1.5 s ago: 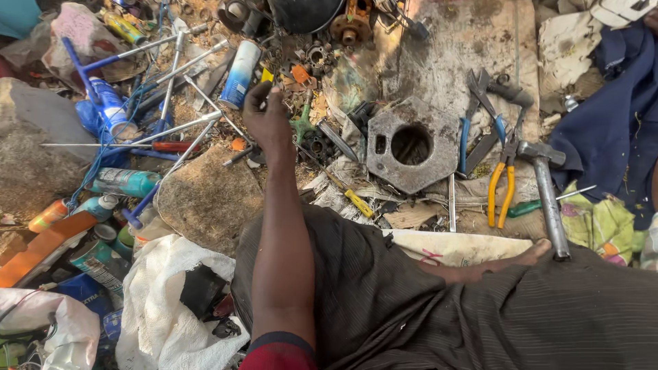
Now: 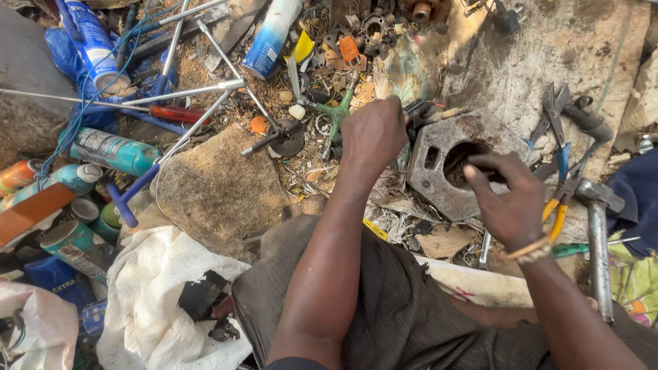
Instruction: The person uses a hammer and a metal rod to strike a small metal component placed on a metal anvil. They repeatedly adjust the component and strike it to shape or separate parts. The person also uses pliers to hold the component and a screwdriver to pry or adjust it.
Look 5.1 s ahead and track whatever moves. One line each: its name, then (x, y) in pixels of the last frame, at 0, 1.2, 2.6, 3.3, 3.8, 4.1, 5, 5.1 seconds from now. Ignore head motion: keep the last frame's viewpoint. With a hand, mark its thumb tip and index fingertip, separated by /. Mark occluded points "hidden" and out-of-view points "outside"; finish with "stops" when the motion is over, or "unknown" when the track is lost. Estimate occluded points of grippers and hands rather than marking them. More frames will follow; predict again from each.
small orange plastic connector: (349, 48) hidden hidden (436, 174) (458, 189) (464, 198) stops
steel hammer with metal handle: (597, 228) (597, 228) hidden (586, 235) (595, 203) (536, 222) (550, 229) (538, 233)
left hand: (398, 118)/(393, 118) (441, 80)/(437, 73) (578, 215)/(573, 185) (442, 178)/(443, 163) (454, 194)/(459, 183) (454, 200)/(463, 188) stops
right hand: (464, 168)/(471, 161) (341, 79)/(340, 61) (482, 176)/(489, 161) (558, 226)/(606, 214) (570, 222)/(579, 210) (519, 237)/(535, 223) (524, 237)/(541, 229) (520, 240)/(537, 225)

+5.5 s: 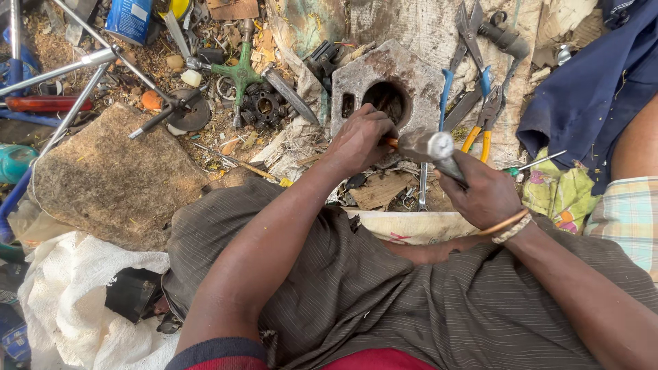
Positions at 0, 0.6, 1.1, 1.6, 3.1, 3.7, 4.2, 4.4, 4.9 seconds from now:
small orange plastic connector: (392, 143) (396, 145) (394, 111) (383, 96) (135, 290) (151, 337) stops
steel hammer with metal handle: (444, 161) (496, 115) (473, 113) (468, 146) stops
tiny metal terminal pin: hidden hidden (404, 134) hidden (458, 171) (450, 224) (438, 218) (440, 200) (437, 200)
left hand: (384, 149)/(388, 138) (385, 147)/(387, 136) (393, 124)/(383, 109) (384, 111)/(380, 91) (133, 298)/(62, 299) (458, 241)/(444, 220) (438, 203)/(432, 195) (433, 195)/(423, 181) (438, 198)/(437, 175)
right hand: (442, 180)/(454, 160) (489, 136)/(508, 126) (428, 143)/(438, 121) (405, 157)/(402, 146) (462, 170)/(449, 150) (463, 212)/(463, 190) (445, 209)/(440, 188) (444, 205)/(443, 185) (439, 201)/(434, 183)

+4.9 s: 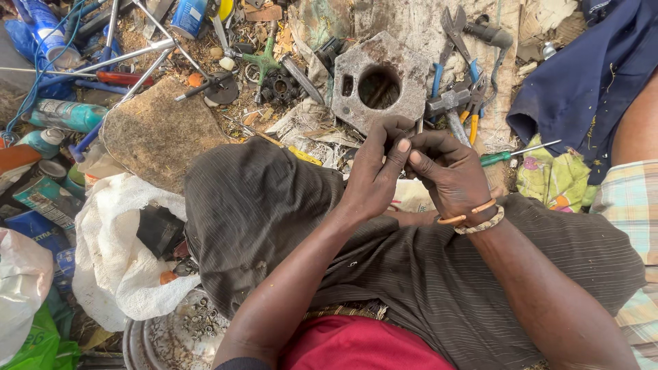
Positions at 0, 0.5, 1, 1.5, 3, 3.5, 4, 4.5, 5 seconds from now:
tiny metal terminal pin: (410, 147) (406, 150) (414, 148) (397, 155) (374, 174) (387, 168) (399, 160) (389, 153) (381, 155)
left hand: (408, 141)/(409, 125) (402, 142)/(403, 119) (286, 155)/(277, 138) (193, 208)/(182, 203) (179, 339)/(176, 336) (180, 310)/(174, 308) (395, 157)/(393, 150) (384, 145)/(387, 149) (375, 147)/(378, 145)
right hand: (416, 156)/(414, 142) (412, 159)/(410, 147) (422, 153)/(413, 139) (407, 158)/(402, 156) (381, 179)/(382, 166) (393, 175)/(388, 162) (400, 170)/(401, 159) (389, 163)/(389, 145) (385, 167)/(384, 152)

